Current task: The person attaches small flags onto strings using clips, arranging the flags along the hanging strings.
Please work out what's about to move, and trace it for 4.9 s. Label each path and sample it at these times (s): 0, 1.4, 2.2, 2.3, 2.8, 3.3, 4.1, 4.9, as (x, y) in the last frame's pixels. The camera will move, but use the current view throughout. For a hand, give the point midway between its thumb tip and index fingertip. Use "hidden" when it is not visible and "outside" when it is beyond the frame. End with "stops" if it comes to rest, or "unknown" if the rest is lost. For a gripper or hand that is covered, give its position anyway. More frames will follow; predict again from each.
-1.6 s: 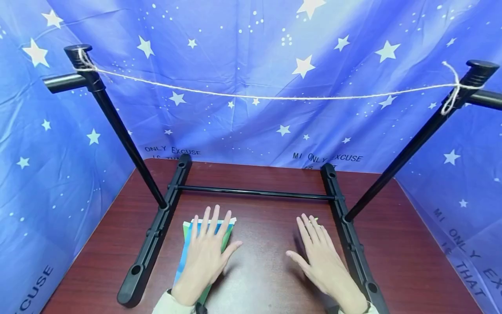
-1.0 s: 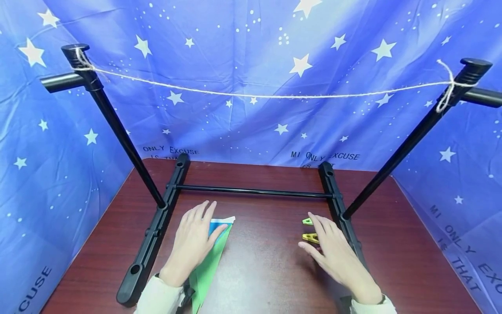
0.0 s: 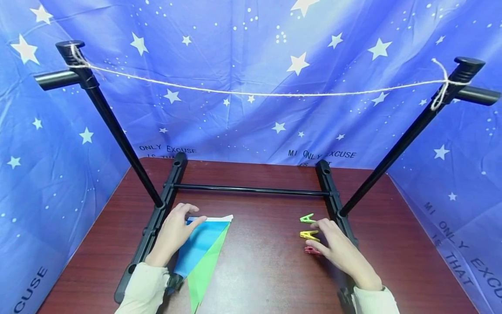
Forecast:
blue triangular flag: (198, 242) (199, 240) (200, 240) (199, 240) (201, 238) (199, 237) (200, 234) (199, 225)
yellow clothespin: (309, 235) (309, 235) (309, 234) (309, 233) (308, 231) (308, 224) (308, 216) (299, 209)
left hand: (204, 216) (200, 219) (199, 223) (199, 223) (200, 221) (201, 217) (203, 212) (199, 204)
right hand: (312, 237) (314, 237) (314, 237) (313, 237) (313, 235) (312, 227) (311, 217) (302, 209)

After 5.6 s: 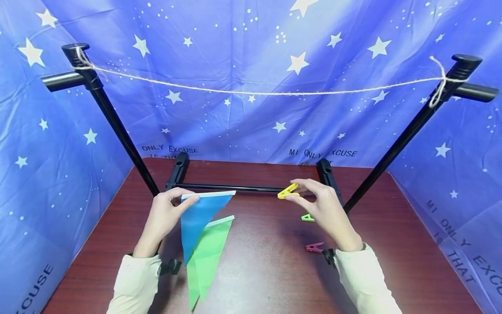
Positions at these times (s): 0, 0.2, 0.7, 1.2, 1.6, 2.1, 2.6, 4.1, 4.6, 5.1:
blue triangular flag: (200, 215) (200, 211) (203, 199) (196, 189) (194, 182) (189, 177) (185, 167) (177, 133) (176, 126) (174, 120)
yellow clothespin: (288, 191) (283, 186) (268, 174) (254, 160) (245, 152) (233, 145) (220, 131) (187, 80) (184, 79) (180, 81)
left hand: (200, 198) (199, 195) (198, 190) (192, 178) (188, 171) (183, 165) (179, 153) (164, 115) (164, 103) (161, 96)
right hand: (293, 192) (287, 185) (269, 175) (255, 164) (246, 155) (234, 149) (222, 134) (190, 70) (183, 69) (179, 70)

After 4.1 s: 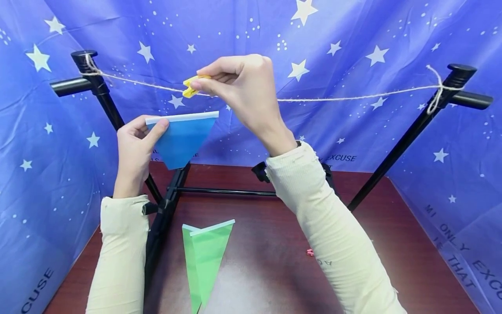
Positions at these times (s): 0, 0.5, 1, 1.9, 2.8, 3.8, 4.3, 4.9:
blue triangular flag: (180, 138) (180, 131) (177, 125) (171, 121) (167, 121) (177, 131) (177, 125) (177, 125)
yellow clothespin: (193, 86) (189, 86) (186, 87) (178, 93) (180, 94) (176, 93) stops
left hand: (168, 119) (168, 108) (166, 101) (157, 95) (158, 96) (148, 104) (145, 119) (154, 141)
right hand: (196, 77) (188, 76) (184, 77) (175, 82) (177, 87) (188, 81) (197, 93) (228, 126)

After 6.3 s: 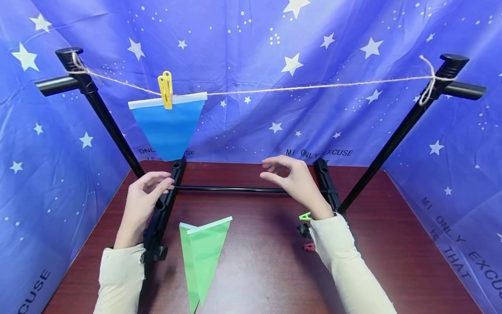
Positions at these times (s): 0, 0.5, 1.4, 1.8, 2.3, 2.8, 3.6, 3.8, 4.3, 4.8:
left hand: (172, 178) (178, 188) (196, 207) (202, 216) (206, 223) (206, 226) (206, 230) (206, 232) (206, 232) (207, 227)
right hand: (265, 171) (282, 184) (296, 200) (301, 205) (305, 212) (311, 216) stops

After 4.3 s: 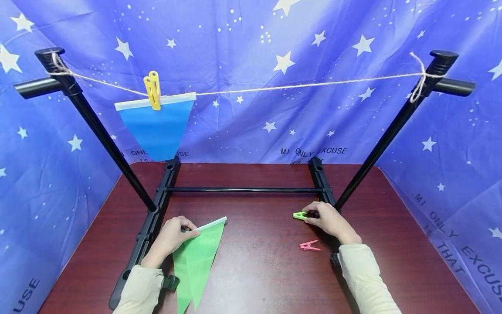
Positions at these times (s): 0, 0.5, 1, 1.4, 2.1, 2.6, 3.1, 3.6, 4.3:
green triangular flag: (201, 253) (205, 246) (207, 242) (208, 237) (208, 229) (211, 219) (221, 200) (225, 192) (228, 181)
green clothespin: (300, 215) (301, 213) (301, 207) (300, 203) (299, 195) (294, 192) (292, 182) (282, 173) (277, 149)
left hand: (200, 234) (201, 229) (205, 223) (204, 218) (205, 210) (208, 205) (217, 190) (220, 179) (225, 168)
right hand: (308, 217) (307, 214) (307, 208) (305, 203) (303, 194) (299, 194) (296, 183) (286, 174) (284, 148)

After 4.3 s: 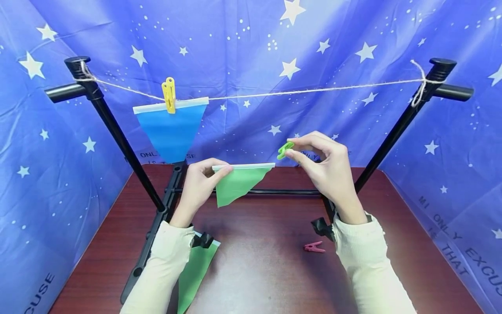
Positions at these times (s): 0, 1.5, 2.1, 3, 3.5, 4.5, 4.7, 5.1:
green triangular flag: (238, 181) (250, 153) (251, 149) (251, 137) (252, 134) stops
green clothespin: (285, 150) (278, 90) (264, 86) (261, 98) (262, 102) stops
left hand: (234, 169) (245, 136) (247, 131) (247, 118) (247, 114) stops
right hand: (291, 150) (286, 82) (268, 76) (264, 89) (265, 93) stops

